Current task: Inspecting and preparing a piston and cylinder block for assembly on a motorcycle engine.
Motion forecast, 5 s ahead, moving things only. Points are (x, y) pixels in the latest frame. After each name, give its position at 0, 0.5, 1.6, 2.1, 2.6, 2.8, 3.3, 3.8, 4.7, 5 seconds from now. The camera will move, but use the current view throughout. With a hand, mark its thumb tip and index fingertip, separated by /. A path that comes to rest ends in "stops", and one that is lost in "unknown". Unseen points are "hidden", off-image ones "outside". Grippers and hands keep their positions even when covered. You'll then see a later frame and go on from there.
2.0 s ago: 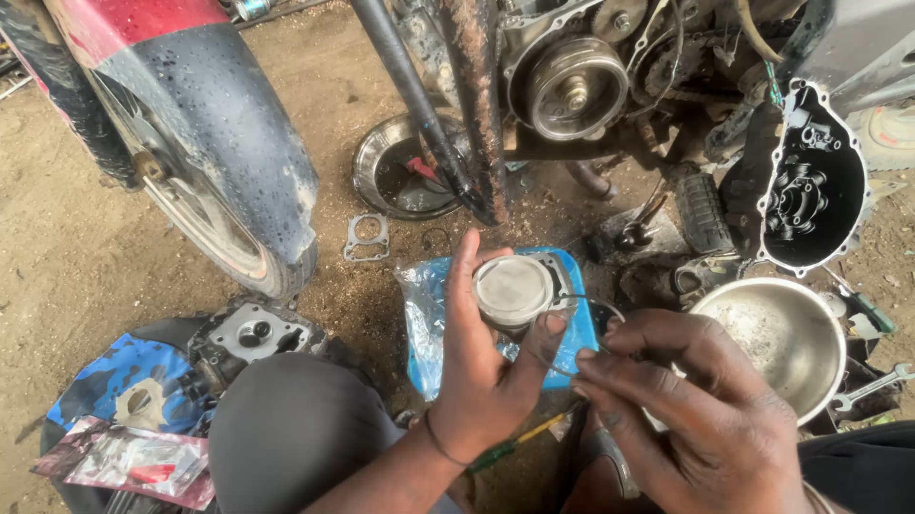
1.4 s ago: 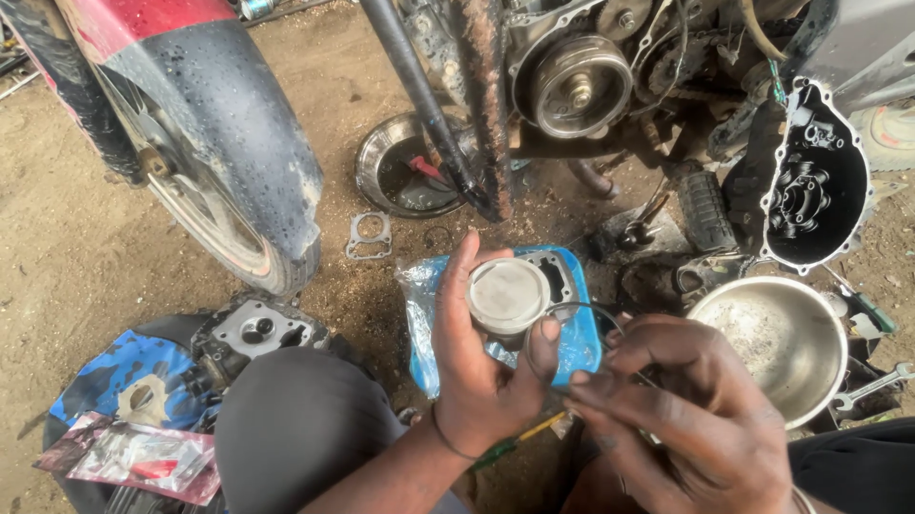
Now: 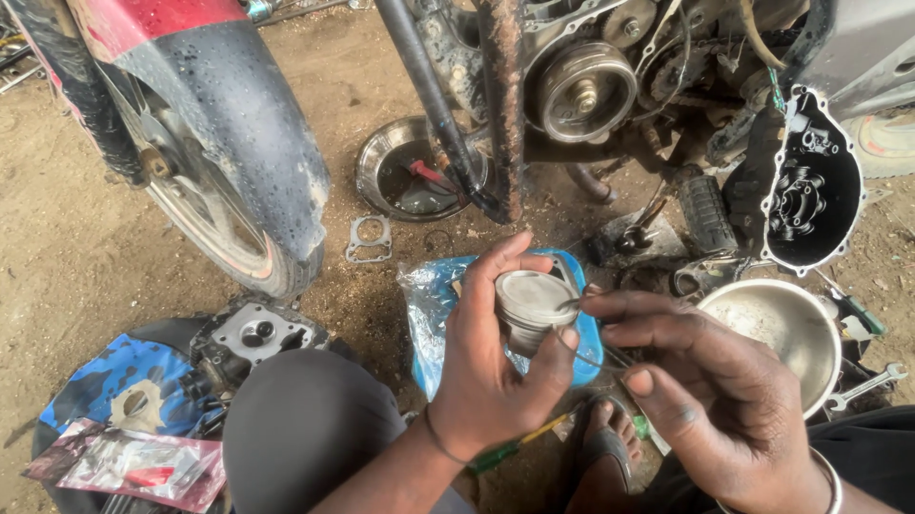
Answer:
silver piston: (533, 307) (541, 323) (560, 307) (551, 304) (562, 332) (565, 333) (557, 327) stops
thin dark piston ring: (595, 333) (575, 322) (579, 305) (563, 298) (578, 324) (581, 324) (570, 318) (571, 319) (567, 311) (565, 314)
left hand: (567, 333)/(519, 236) (529, 327)/(535, 242) (545, 316)/(561, 267) (503, 283)/(567, 285) (517, 288)/(589, 329) (524, 282)/(593, 338) (510, 275)/(590, 291) (531, 310)/(587, 301) (557, 329)/(581, 321) (534, 317)/(580, 341)
right hand: (644, 381)/(619, 346) (637, 354)/(608, 320) (604, 357)/(593, 323) (622, 353)/(613, 323) (621, 389)/(619, 343) (613, 392)/(620, 347) (612, 370)/(621, 337) (605, 369)/(624, 346) (618, 375)/(612, 343) (611, 372)/(619, 339)

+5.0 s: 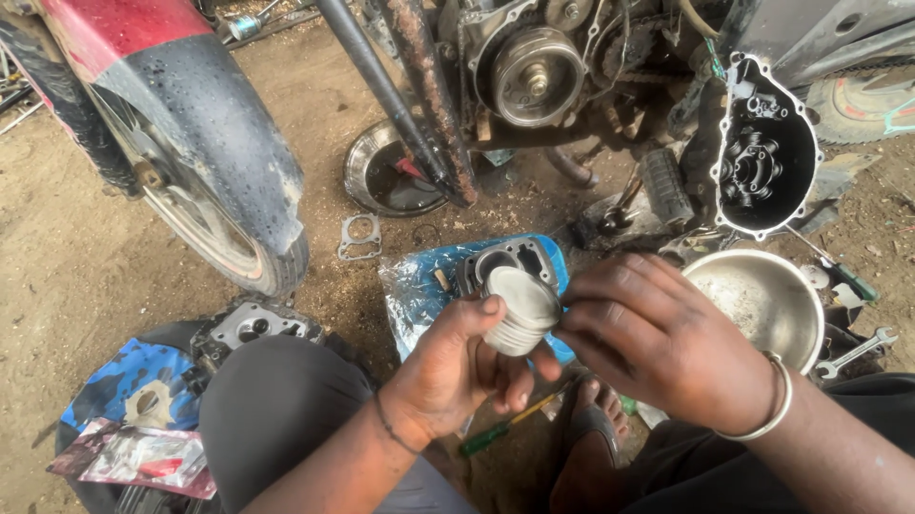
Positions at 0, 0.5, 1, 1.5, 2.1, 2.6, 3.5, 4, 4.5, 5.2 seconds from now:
silver piston: (518, 310) (517, 314) (512, 326) (514, 331) (530, 345) (540, 327) (518, 311) (516, 329) (510, 328) (517, 335)
thin dark piston ring: (525, 298) (525, 303) (521, 318) (523, 324) hidden hidden hidden hidden hidden hidden
left hand: (494, 303)/(545, 324) (486, 296)/(544, 323) (472, 301)/(538, 331) (472, 304)/(539, 334) (489, 312)/(572, 292) (493, 290)/(584, 309) (481, 283)/(555, 293) (478, 294)/(555, 292) (473, 292)/(542, 296) (479, 295)/(541, 311)
right hand: (572, 352)/(574, 319) (567, 354)/(573, 324) (578, 356)/(569, 327) (585, 359)/(574, 327) (599, 434)/(529, 262) (570, 390)/(548, 285) (518, 374)/(548, 249) (511, 388)/(558, 258) (507, 389)/(551, 263) (514, 391)/(534, 276)

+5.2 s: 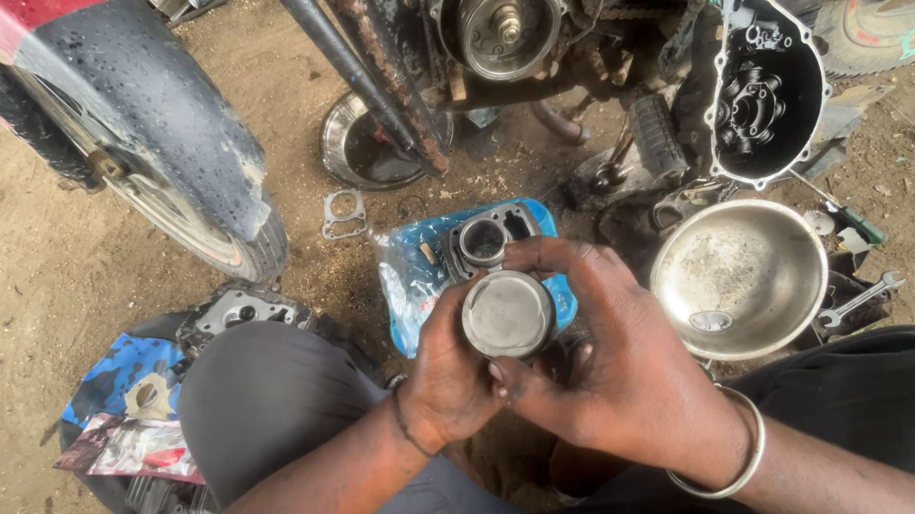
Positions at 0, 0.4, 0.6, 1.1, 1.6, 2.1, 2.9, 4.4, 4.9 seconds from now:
silver piston: (509, 314) (486, 309) (487, 309) (485, 311) (484, 304) (492, 306) (498, 315) stops
left hand: (466, 274)/(535, 286) (444, 265)/(539, 251) (444, 267)/(536, 246) (443, 272)/(528, 246) (441, 273)/(516, 236) (450, 279)/(530, 235) (458, 288)/(536, 245) (443, 292)/(548, 245) (457, 283)/(532, 254)
right hand: (503, 379)/(518, 253) (503, 384)/(562, 287) (503, 385)/(551, 320) (504, 374)/(546, 332) (502, 376)/(540, 329) (509, 380)/(562, 322) (506, 383)/(569, 312) (516, 385)/(582, 319) (507, 382)/(578, 319)

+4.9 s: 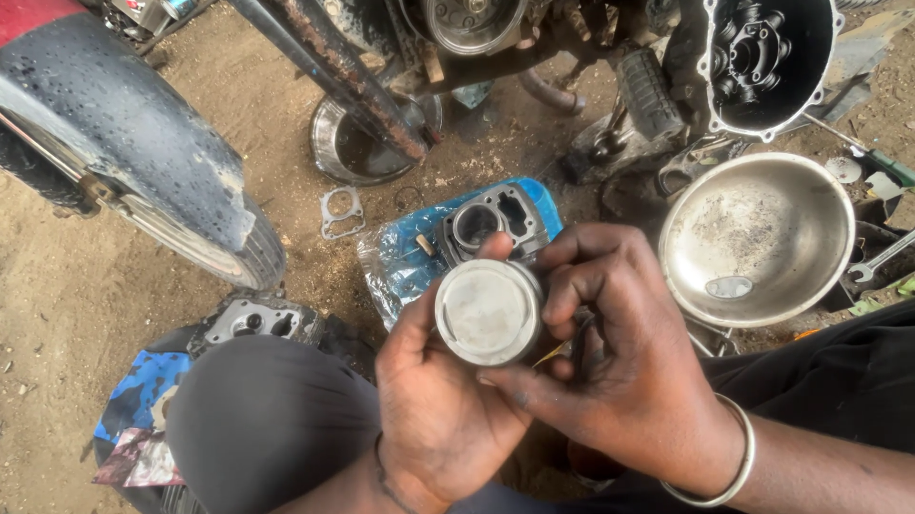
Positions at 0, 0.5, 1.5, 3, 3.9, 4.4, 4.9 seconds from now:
silver piston: (489, 313) (480, 319) (496, 317) (497, 322) (488, 328) stops
left hand: (436, 282)/(510, 245) (433, 279)/(513, 253) (470, 268)/(540, 289) (467, 273)/(528, 277) (461, 272)/(552, 267) (456, 282)/(533, 299) (458, 278)/(539, 291)
right hand: (496, 380)/(561, 309) (531, 406)/(578, 313) (551, 330)/(599, 313) (500, 394)/(506, 248) (506, 421)/(518, 267) (554, 364)/(531, 272) (552, 365)/(531, 266)

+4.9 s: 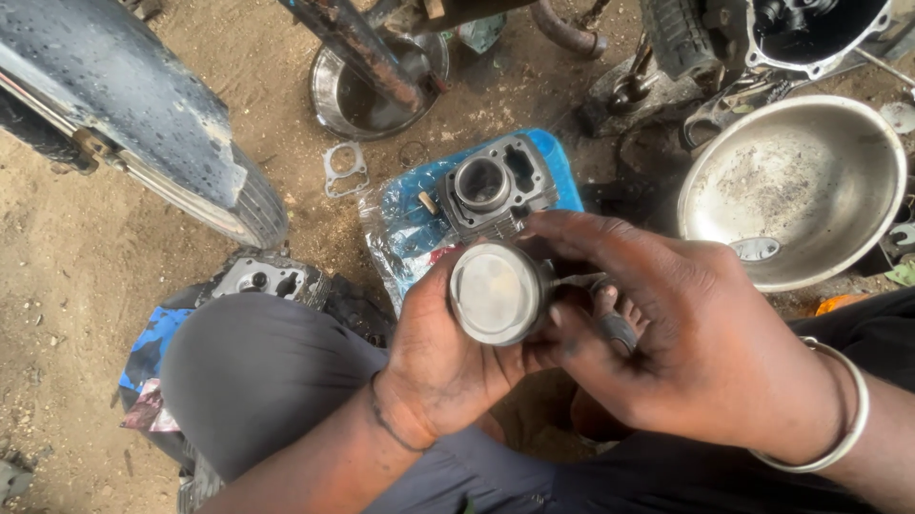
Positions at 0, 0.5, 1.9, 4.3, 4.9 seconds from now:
silver piston: (499, 293) (514, 284) (353, 252) (450, 274) (439, 269)
piston pin wrapped in tan paper: (427, 203) (427, 203) (427, 203) (826, 257) (671, 233)
left hand: (461, 235)/(549, 247) (447, 243)/(513, 212) (369, 275)/(362, 243) (445, 283)/(442, 235) (442, 299)/(432, 224)
right hand: (561, 327)/(538, 218) (531, 355)/(528, 182) unknown

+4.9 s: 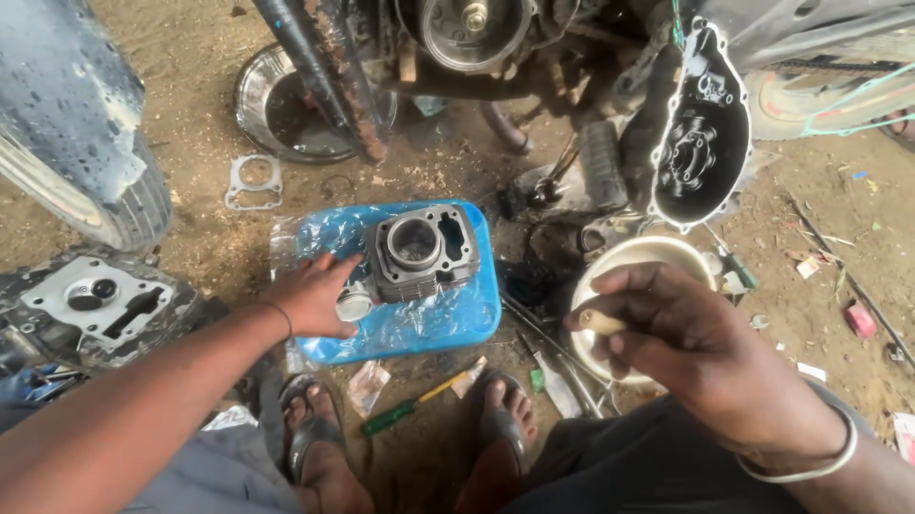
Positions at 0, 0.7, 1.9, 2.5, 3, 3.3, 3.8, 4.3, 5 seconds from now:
piston pin wrapped in tan paper: (600, 323) (450, 332) (481, 332) (479, 319) (463, 334) (456, 336) (461, 340) (468, 346) (503, 328)
left hand: (350, 335)/(358, 252) (458, 324)/(466, 305) (456, 324)/(463, 325) (455, 328)/(469, 309) (469, 341)/(461, 324) (441, 323)/(428, 335) (455, 348)/(465, 336) (468, 351)/(458, 344) (473, 348)/(460, 327)
right hand: (620, 344)/(601, 293) (508, 349)/(487, 303) (510, 378)/(494, 324) (525, 368)/(503, 320) (510, 370)/(495, 329) (512, 361)/(487, 332) (527, 340)/(491, 337) (525, 321)/(499, 342) (490, 359)/(476, 333)

